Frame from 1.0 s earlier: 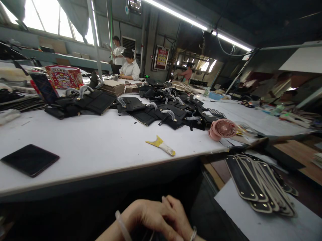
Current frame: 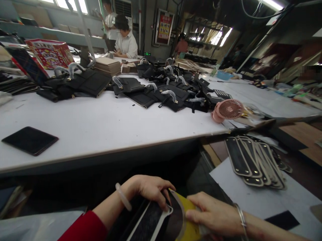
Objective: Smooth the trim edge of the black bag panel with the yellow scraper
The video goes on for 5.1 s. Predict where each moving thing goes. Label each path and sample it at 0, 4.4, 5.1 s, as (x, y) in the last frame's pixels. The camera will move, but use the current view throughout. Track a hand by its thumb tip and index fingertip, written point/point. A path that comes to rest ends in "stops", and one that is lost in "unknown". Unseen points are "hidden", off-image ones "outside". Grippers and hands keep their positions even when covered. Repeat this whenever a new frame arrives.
yellow scraper: (190, 216) (162, 181) (170, 181)
black bag with white-trimmed panel: (153, 221) (146, 227) (152, 221)
left hand: (171, 225)/(178, 193) (154, 194)/(161, 190) (154, 193)/(162, 195)
right hand: (189, 215)/(192, 220) (155, 181)/(153, 196) unknown

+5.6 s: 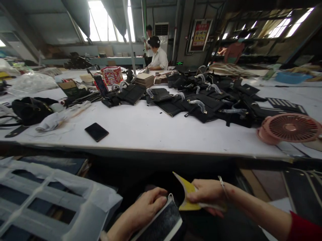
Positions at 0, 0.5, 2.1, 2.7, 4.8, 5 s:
yellow scraper: (193, 194) (178, 191) (182, 209) (189, 195) outside outside
black bag with white-trimmed panel: (160, 222) (164, 215) (160, 234) (155, 229) hidden hidden
left hand: (167, 199)/(169, 197) (164, 196)/(152, 172) (168, 205)/(174, 204) (167, 204)/(171, 210) unknown
right hand: (183, 196)/(195, 207) (165, 178)/(176, 183) (167, 192)/(179, 199) (182, 179)/(186, 201) outside outside

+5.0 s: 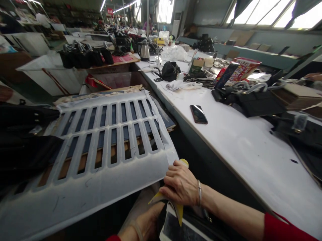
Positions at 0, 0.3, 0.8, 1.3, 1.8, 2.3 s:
yellow scraper: (174, 195) (172, 196) (167, 196) (170, 198) (177, 205) (179, 218)
black bag with white-trimmed panel: hidden hidden (179, 223) (183, 223) (185, 230) hidden
right hand: (160, 190)/(171, 189) (156, 197)/(167, 189) (155, 200)/(164, 191) (155, 197)/(165, 191) (159, 201)/(169, 195) (165, 206)/(173, 209)

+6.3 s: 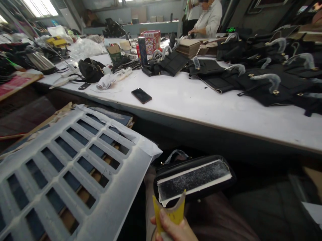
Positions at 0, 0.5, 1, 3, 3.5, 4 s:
black bag with white-trimmed panel: hidden (194, 180) (196, 179) (203, 184) (193, 184) (192, 182)

